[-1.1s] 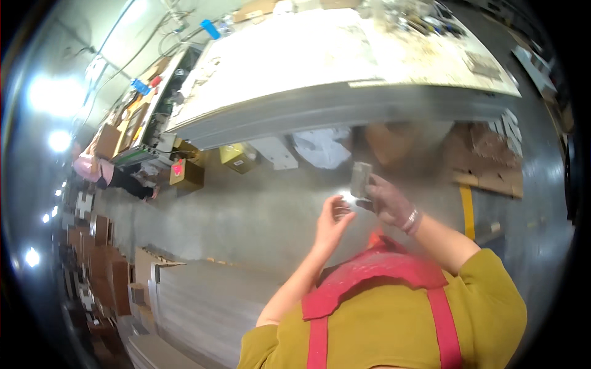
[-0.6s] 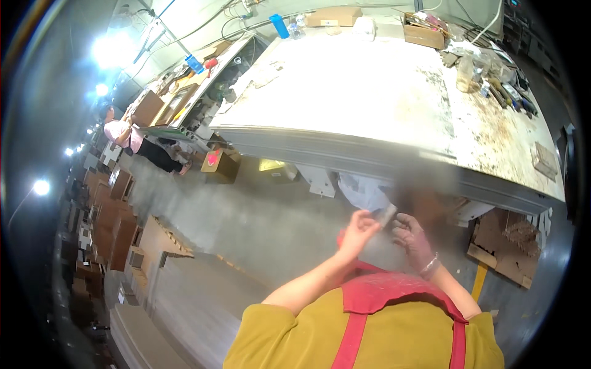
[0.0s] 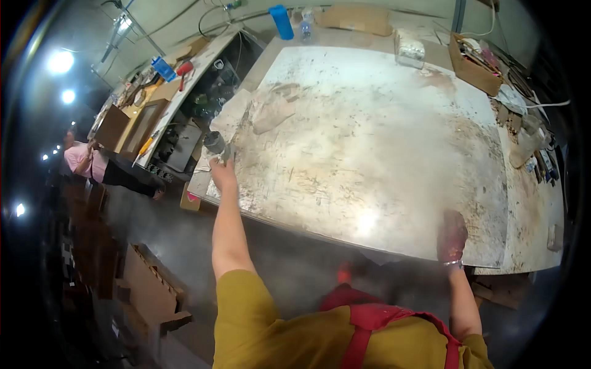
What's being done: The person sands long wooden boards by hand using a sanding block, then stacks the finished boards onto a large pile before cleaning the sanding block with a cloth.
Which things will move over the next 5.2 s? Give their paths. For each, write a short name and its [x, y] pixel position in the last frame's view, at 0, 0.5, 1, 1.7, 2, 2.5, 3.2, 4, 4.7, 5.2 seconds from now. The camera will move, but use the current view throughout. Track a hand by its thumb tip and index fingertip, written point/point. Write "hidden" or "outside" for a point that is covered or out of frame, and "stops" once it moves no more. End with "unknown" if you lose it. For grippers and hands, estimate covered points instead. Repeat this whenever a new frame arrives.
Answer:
small gray sanding block: [225, 154] [236, 144] [236, 144] [228, 133] hidden hidden hidden hidden hidden hidden
left hand: [231, 161]/[216, 159] [290, 122]/[292, 108] [280, 143]/[276, 131] [222, 139]/[230, 141] [227, 139]/[234, 135] [370, 157]/[369, 163] [459, 307]/[456, 304] [487, 299]/[485, 295] [501, 315]/[499, 315] [503, 354]/[502, 351]
right hand: [444, 228]/[449, 212] [447, 238]/[451, 222] [446, 236]/[450, 220] [446, 230]/[448, 214] [439, 226]/[444, 215] [433, 223]/[441, 211] [425, 368]/[423, 365] outside/[398, 368] outside outside

